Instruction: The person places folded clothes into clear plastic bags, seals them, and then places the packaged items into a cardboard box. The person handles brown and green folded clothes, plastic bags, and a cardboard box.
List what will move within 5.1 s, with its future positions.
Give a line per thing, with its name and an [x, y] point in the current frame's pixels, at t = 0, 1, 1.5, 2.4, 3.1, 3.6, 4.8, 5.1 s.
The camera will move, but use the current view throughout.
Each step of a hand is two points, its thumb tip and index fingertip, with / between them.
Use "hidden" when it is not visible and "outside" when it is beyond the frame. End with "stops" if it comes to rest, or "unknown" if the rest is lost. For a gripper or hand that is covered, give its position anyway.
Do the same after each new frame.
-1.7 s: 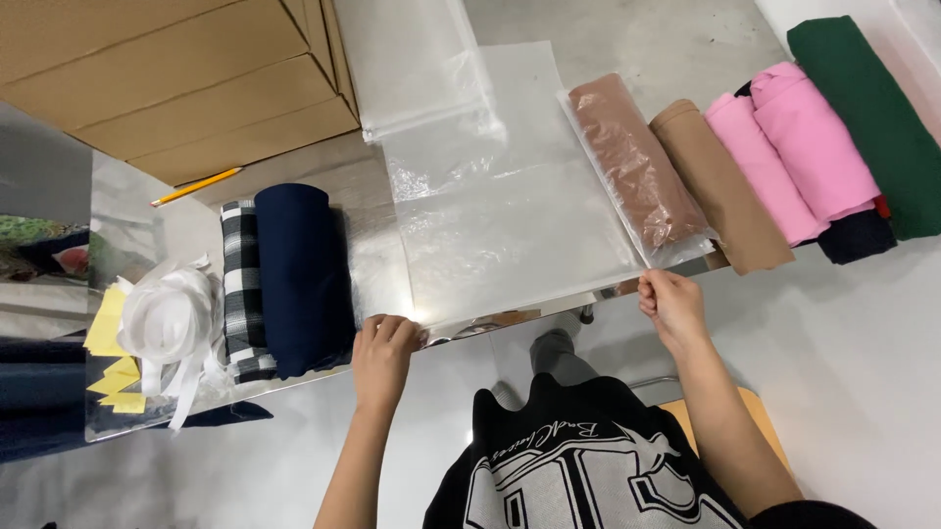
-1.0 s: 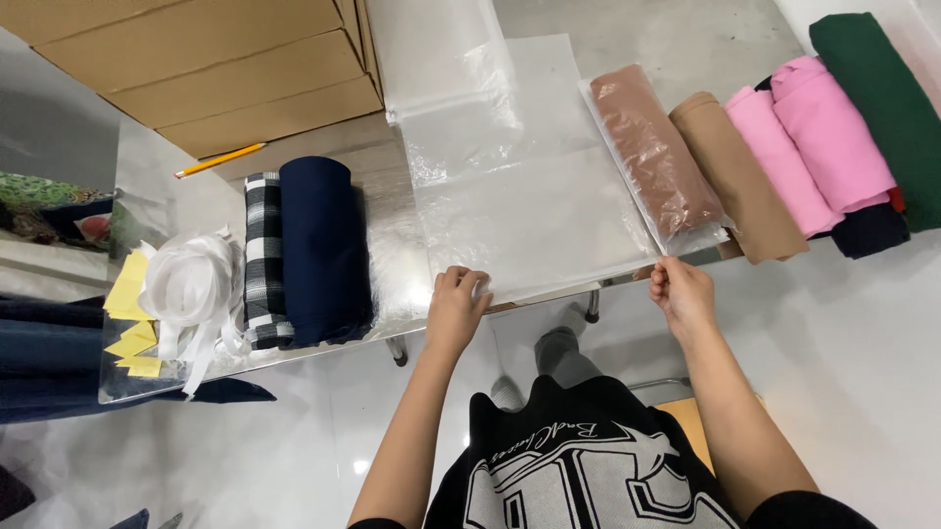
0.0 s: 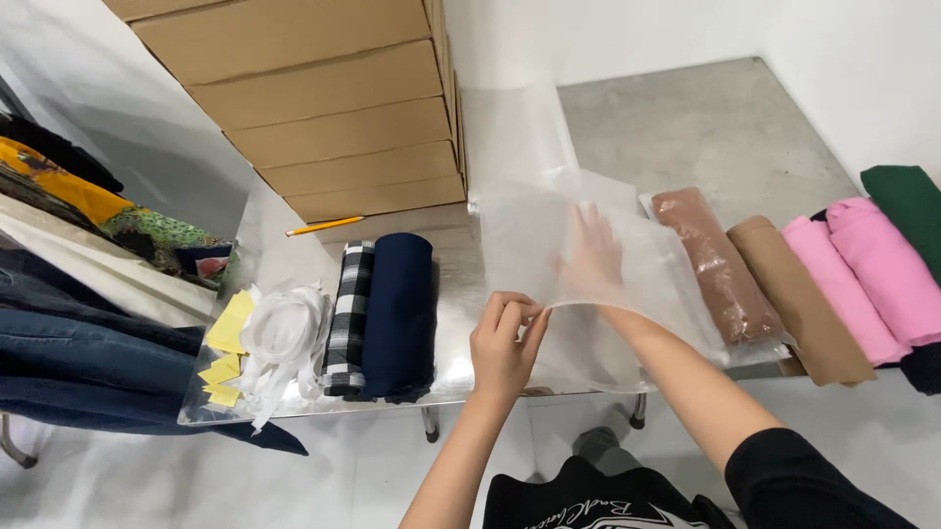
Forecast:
clear plastic bag: [581, 257] [622, 248] [612, 216] [623, 217] [619, 216] [573, 241] [580, 302] [578, 298]
rolled dark green garment: [912, 209] [912, 209] [912, 209] outside [837, 281] [627, 356] [564, 312] [558, 298]
left hand: [542, 308]/[535, 318] [558, 296]/[561, 300] [572, 303]/[576, 303] [581, 295]/[595, 301] [569, 281]/[599, 256] [541, 328]/[578, 308] [507, 381]/[481, 356] [518, 382]/[483, 356]
right hand: [554, 254]/[572, 207] [566, 221]/[571, 167] [606, 326]/[602, 318] [913, 251]/outside [803, 307]/[826, 233] [609, 304]/[615, 300] [564, 389]/[559, 359] [542, 351]/[550, 334]

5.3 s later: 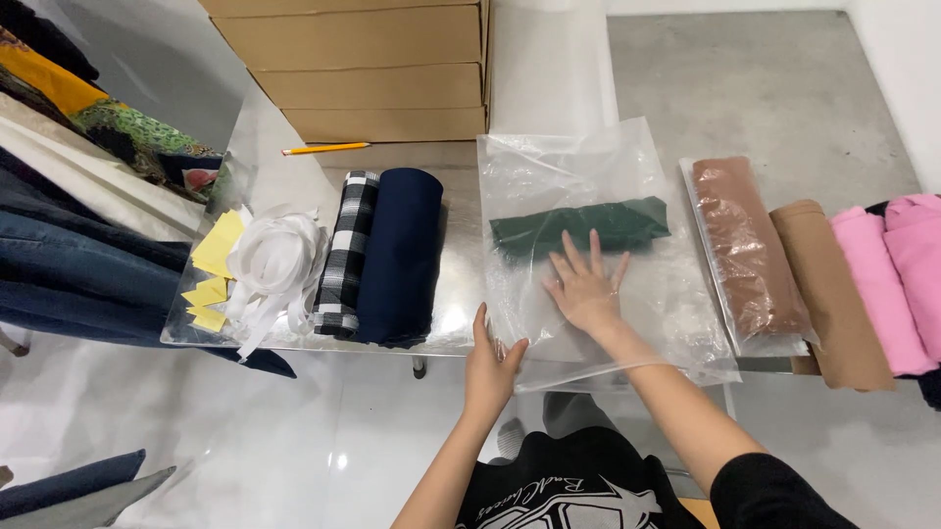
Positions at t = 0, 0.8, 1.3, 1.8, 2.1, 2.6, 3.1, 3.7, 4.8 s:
clear plastic bag: [595, 262] [617, 288] [625, 299] [614, 284] [612, 275] [607, 288] [602, 285] [601, 267] [594, 239]
rolled dark green garment: [579, 231] [609, 238] [614, 246] [590, 193] [583, 172] [589, 177] [589, 177] [589, 177] [583, 170]
left hand: [530, 343]/[486, 308] [520, 327]/[518, 337] [521, 334]/[517, 348] [520, 327]/[519, 342] [522, 328]/[514, 349] [517, 339]/[520, 350] [508, 327]/[519, 335] [500, 309]/[486, 286] [574, 198]/[566, 173]
right hand: [545, 278]/[552, 258] [645, 301]/[671, 262] [590, 290]/[595, 273] [576, 234]/[582, 218] [568, 212]/[576, 196] [630, 289]/[650, 264] [666, 419]/[655, 381] [709, 319]/[705, 314] [606, 190]/[611, 158]

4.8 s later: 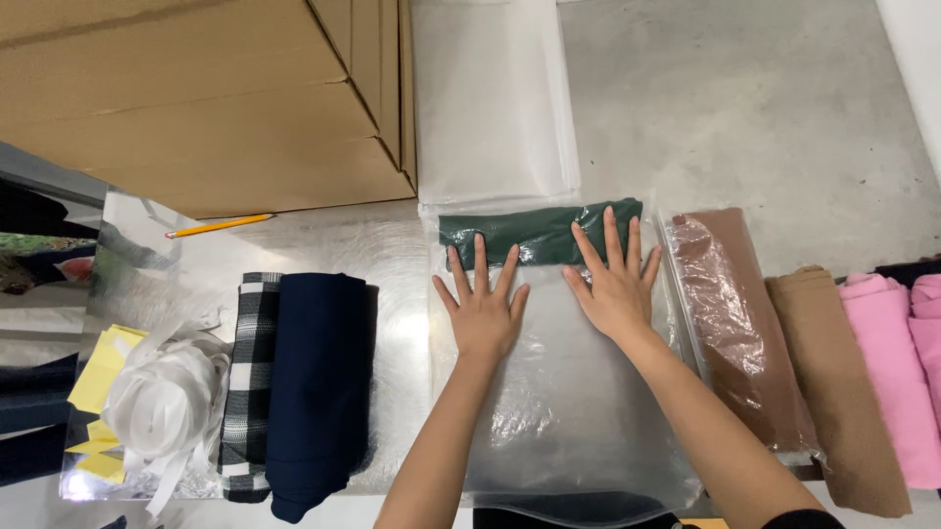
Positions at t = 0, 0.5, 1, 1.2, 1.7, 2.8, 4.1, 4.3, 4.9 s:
clear plastic bag: [556, 338] [554, 335] [550, 348] [552, 352] [555, 365] [560, 406] [565, 409] [566, 415] [570, 430]
left hand: [527, 286]/[517, 249] [507, 295]/[502, 263] [493, 315]/[473, 282] [474, 339]/[449, 306] [461, 444]/[455, 413] outside/[453, 520] [463, 483]/[465, 486] [475, 486]/[479, 490] [466, 469]/[470, 477]
right hand: [567, 270]/[572, 227] [545, 289]/[544, 253] [605, 301]/[621, 265] [593, 322]/[620, 286] [482, 438]/[480, 392] [635, 525]/[625, 513] [467, 475]/[475, 475] [486, 480]/[492, 478] [476, 491]/[488, 494]

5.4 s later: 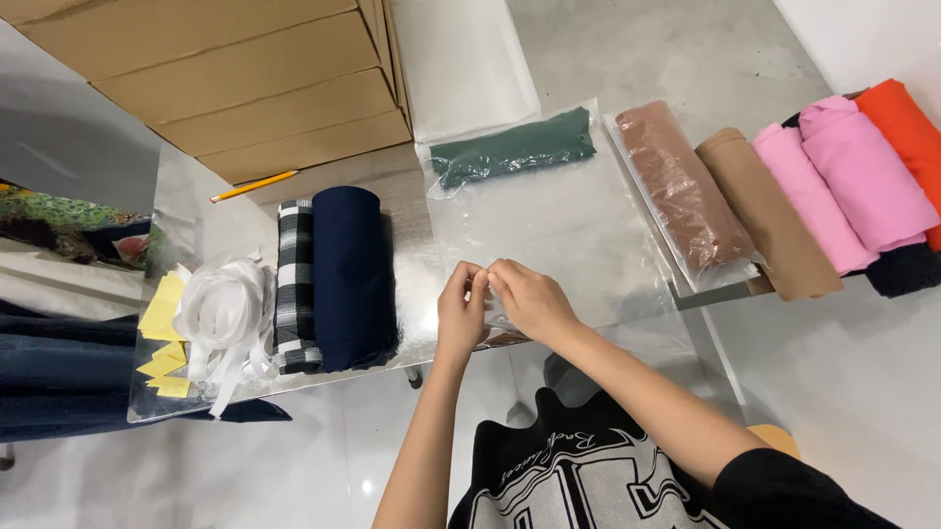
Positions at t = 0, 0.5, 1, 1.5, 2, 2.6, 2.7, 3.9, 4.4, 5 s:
clear plastic bag: [547, 228] [539, 221] [523, 225] [519, 246] [520, 238] [507, 123] [500, 80] [526, 216] [524, 237] [527, 244]
rolled dark green garment: [512, 148] [512, 148] [506, 155] [509, 154] [509, 157] [506, 141] [505, 116] [515, 188] [514, 208] [517, 213]
left hand: [484, 272]/[489, 283] [454, 264]/[463, 273] [404, 275]/[418, 287] [422, 275]/[416, 265] [421, 252]/[419, 251] [383, 85]/[387, 89] [380, 54]/[385, 62] [428, 286]/[435, 293] [422, 299]/[425, 303] [501, 276]/[482, 253]
right hand: [492, 276]/[498, 287] [499, 280]/[502, 287] [647, 287]/[644, 285] [623, 243]/[626, 232] [620, 235]/[624, 237] [635, 43]/[630, 50] [635, 11]/[630, 21] [642, 240]/[638, 244] [636, 271]/[638, 277] [558, 267]/[556, 247]

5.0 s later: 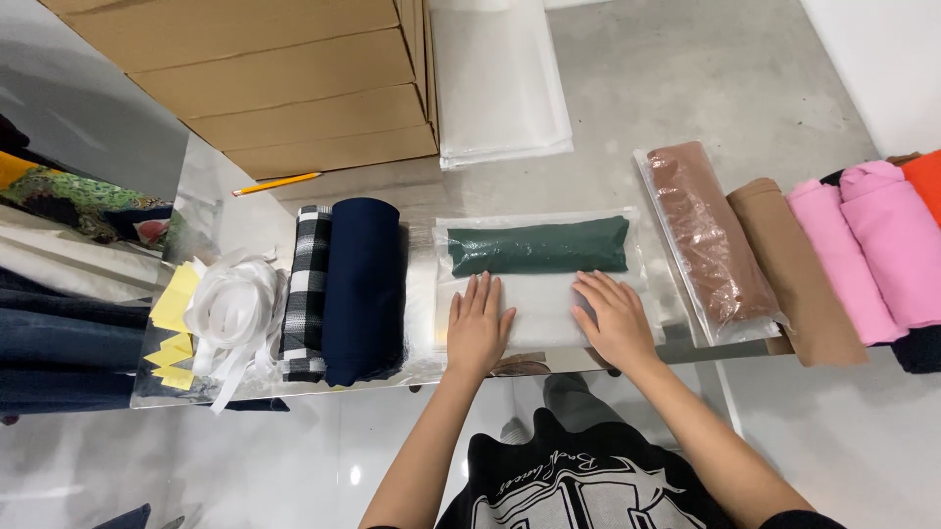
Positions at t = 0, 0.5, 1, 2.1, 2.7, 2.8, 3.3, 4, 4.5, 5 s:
clear plastic bag: [544, 279] [539, 265] [534, 261] [540, 255] [536, 264] [538, 267] [539, 264] [547, 159] [545, 228] [551, 236]
rolled dark green garment: [537, 247] [535, 237] [534, 240] [535, 236] [535, 236] [535, 236] [537, 235] [549, 173] [545, 236] [551, 247]
left hand: [514, 310]/[497, 282] [454, 262]/[430, 240] [440, 234]/[438, 233] [522, 293]/[520, 265] [454, 291]/[435, 261] [441, 284]/[421, 264] [440, 275]/[442, 275] [443, 215]/[442, 219] [447, 258]/[447, 266] [443, 267]/[446, 271]
right hand: [574, 307]/[573, 285] [626, 260]/[643, 231] [626, 229]/[632, 230] [541, 298]/[536, 269] [636, 282]/[648, 259] [632, 278]/[648, 264] [638, 267]/[648, 269] [679, 209]/[682, 212] [658, 263]/[652, 268] [656, 291]/[659, 288]

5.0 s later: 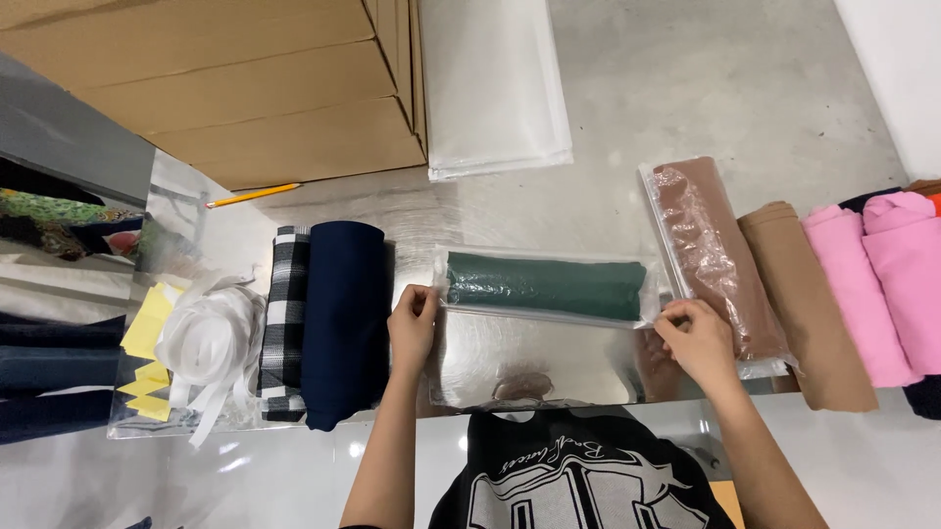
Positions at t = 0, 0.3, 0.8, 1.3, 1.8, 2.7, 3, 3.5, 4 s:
clear plastic bag: [545, 288] [544, 288] [542, 292] [556, 324] [793, 286] [797, 293] stops
rolled dark green garment: [545, 287] [543, 286] [542, 290] [554, 322] [786, 278] [797, 293] stops
left hand: [431, 293]/[434, 296] [435, 293]/[435, 298] [434, 296]/[434, 300] [435, 298]/[425, 290] [498, 328]/[481, 303] [424, 287]/[434, 270] [306, 240]/[331, 209] outside outside
right hand: [659, 323]/[662, 319] [601, 253]/[602, 243] [543, 262]/[560, 261] [574, 333]/[589, 302] [780, 290]/[817, 260] [483, 177]/[472, 126] outside outside outside

